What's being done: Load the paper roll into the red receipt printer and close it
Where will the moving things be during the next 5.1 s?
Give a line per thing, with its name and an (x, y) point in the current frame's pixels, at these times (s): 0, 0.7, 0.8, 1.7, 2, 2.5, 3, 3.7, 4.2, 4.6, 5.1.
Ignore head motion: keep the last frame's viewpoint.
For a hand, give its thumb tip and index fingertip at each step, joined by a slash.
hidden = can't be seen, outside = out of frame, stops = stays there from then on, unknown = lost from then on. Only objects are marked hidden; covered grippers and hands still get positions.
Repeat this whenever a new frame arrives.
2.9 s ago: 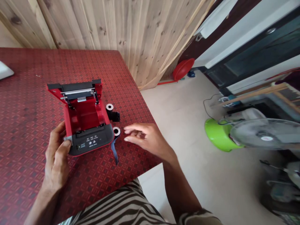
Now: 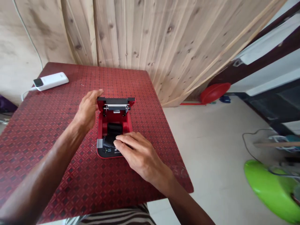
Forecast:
black hinged lid of red receipt printer: hidden (115, 120) (115, 121) (116, 121) (116, 116) (115, 103) stops
black paper roll with white end: (115, 129) hidden hidden hidden hidden (111, 125) (115, 128) (136, 122) stops
dark paper roll with bluish tail: (137, 145) (137, 145) (137, 145) (137, 145) (137, 145) (137, 145) (137, 145) (137, 145) (137, 145) (130, 129) (113, 128)
right hand: (120, 145)/(112, 146) (120, 143)/(117, 147) (119, 145)/(117, 146) (143, 130)/(139, 130) (138, 129)/(135, 125) (113, 126)/(110, 128) (113, 130)/(112, 128) (130, 125)/(133, 121) (138, 148)/(134, 139) (131, 136)/(125, 127) (115, 123)/(113, 129)

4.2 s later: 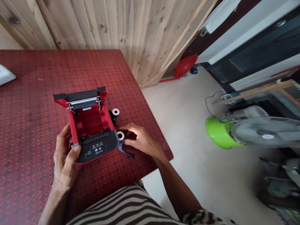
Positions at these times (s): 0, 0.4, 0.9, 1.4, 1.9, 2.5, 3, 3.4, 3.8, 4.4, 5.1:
black hinged lid of red receipt printer: (81, 99) (81, 99) (81, 99) (81, 99) (89, 114) (90, 119) (91, 119) (91, 119) (91, 119) (87, 111) (82, 100)
dark paper roll with bluish tail: (120, 137) (103, 128) (91, 126) (92, 126) (92, 126) (92, 126) (92, 126) (92, 126) (92, 126) (92, 126) (88, 130)
left hand: (79, 142)/(73, 124) (79, 143)/(72, 124) (80, 143)/(74, 125) (38, 113)/(57, 107) (72, 118)/(71, 112) (79, 131)/(78, 118) (67, 143)/(67, 127) (76, 147)/(70, 130) (79, 144)/(74, 130) (79, 144)/(75, 130) (74, 142)/(73, 129)
right hand: (123, 139)/(117, 131) (109, 134)/(100, 126) (93, 121)/(93, 127) (97, 144)/(86, 143) (102, 142)/(96, 144) (100, 141)/(93, 145) (116, 145)/(107, 142) (127, 142)/(121, 136) (130, 131)/(125, 126) (130, 128)/(122, 123) (87, 119)/(84, 122)

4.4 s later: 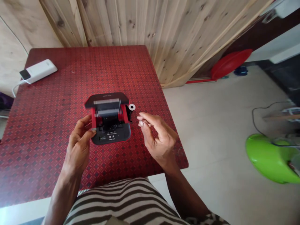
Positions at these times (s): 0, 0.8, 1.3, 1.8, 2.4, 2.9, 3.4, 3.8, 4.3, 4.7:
black hinged lid of red receipt printer: (107, 101) (104, 91) (104, 91) (104, 91) (104, 91) (104, 91) (104, 91) (104, 91) (104, 91) (108, 105)
black paper roll with white end: (131, 109) (131, 109) (131, 109) (131, 109) (132, 109) (129, 117) (108, 115) stops
dark paper roll with bluish tail: (110, 119) (106, 118) (108, 117) (136, 133) (134, 132) stops
left hand: (97, 128)/(95, 116) (93, 126)/(93, 116) (94, 126)/(94, 115) (92, 125)/(93, 115) (93, 125)/(93, 116) (94, 125)/(94, 116) (94, 126)/(95, 117) (94, 125)/(95, 117) (74, 86)/(81, 84) (97, 111)/(93, 98)
right hand: (143, 122)/(136, 116) (105, 109)/(102, 112) (109, 115)/(103, 113) (134, 136)/(133, 129) (131, 113)/(129, 104) (128, 126)/(120, 107) (114, 115)/(108, 116) (114, 112)/(108, 114) (110, 130)/(100, 128) (112, 131)/(108, 132)

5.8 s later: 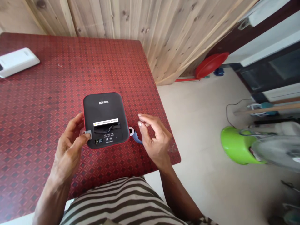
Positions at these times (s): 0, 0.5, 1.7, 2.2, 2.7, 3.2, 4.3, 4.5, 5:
black hinged lid of red receipt printer: (104, 109) (99, 88) (99, 88) (99, 88) (99, 88) (99, 88) (99, 88) (100, 91) (103, 109)
black paper roll with white end: (104, 116) (104, 116) (111, 119) (128, 108) stops
dark paper roll with bluish tail: (131, 132) (131, 132) (131, 132) (131, 132) (132, 131) (111, 120) (104, 117) stops
left hand: (91, 130)/(86, 113) (92, 129)/(88, 114) (92, 134)/(86, 115) (91, 134)/(85, 114) (91, 134)/(84, 114) (94, 134)/(87, 115) (53, 78)/(67, 82) (75, 79)/(78, 83) (91, 122)/(88, 110)
right hand: (141, 122)/(137, 118) (142, 117)/(137, 114) (109, 120)/(106, 115) (122, 108)/(125, 105) (129, 133)/(126, 126) (117, 126)/(106, 115) (109, 132)/(103, 132) (112, 131)/(106, 133) (114, 131)/(108, 135)

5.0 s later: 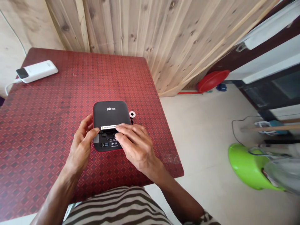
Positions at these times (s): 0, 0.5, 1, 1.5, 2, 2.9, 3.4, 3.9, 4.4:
black hinged lid of red receipt printer: (111, 115) (109, 97) stops
black paper roll with white end: (132, 116) (132, 116) (132, 116) (132, 116) (132, 116) (132, 116) (134, 114) (118, 126) (108, 121)
dark paper roll with bluish tail: (111, 122) (111, 122) (111, 122) (111, 122) (109, 120) (134, 137) stops
left hand: (100, 126)/(96, 115) (96, 135)/(91, 120) (98, 135)/(94, 122) (98, 134)/(92, 122) (103, 138)/(94, 120) (102, 138)/(93, 119) (102, 137)/(93, 119) (103, 141)/(95, 120) (104, 139)/(96, 120)
right hand: (120, 135)/(114, 139) (129, 140)/(124, 133) (142, 134)/(138, 129) (120, 125)/(115, 124) (108, 122)/(106, 120) (134, 142)/(134, 131) (130, 116)/(130, 111) (120, 133)/(115, 117) (115, 120)/(109, 123)

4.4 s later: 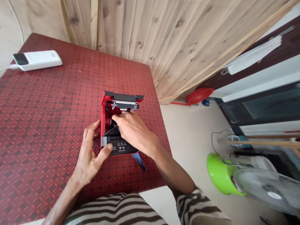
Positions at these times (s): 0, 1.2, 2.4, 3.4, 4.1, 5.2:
black hinged lid of red receipt printer: (123, 101) (123, 118) (123, 99) stops
black paper roll with white end: (115, 123) hidden hidden (117, 121) (139, 119) hidden
dark paper roll with bluish tail: (139, 142) (139, 142) (139, 142) (139, 142) (139, 142) (126, 127)
left hand: (111, 142)/(102, 121) (108, 120)/(99, 106) (105, 137)/(101, 118) (107, 137)/(101, 119) (105, 137)/(101, 118) (106, 139)/(101, 120)
right hand: (120, 122)/(113, 125) (127, 143)/(119, 143) (151, 134)/(147, 131) (113, 121)/(110, 121) (132, 119)/(134, 116) (130, 132)/(123, 127)

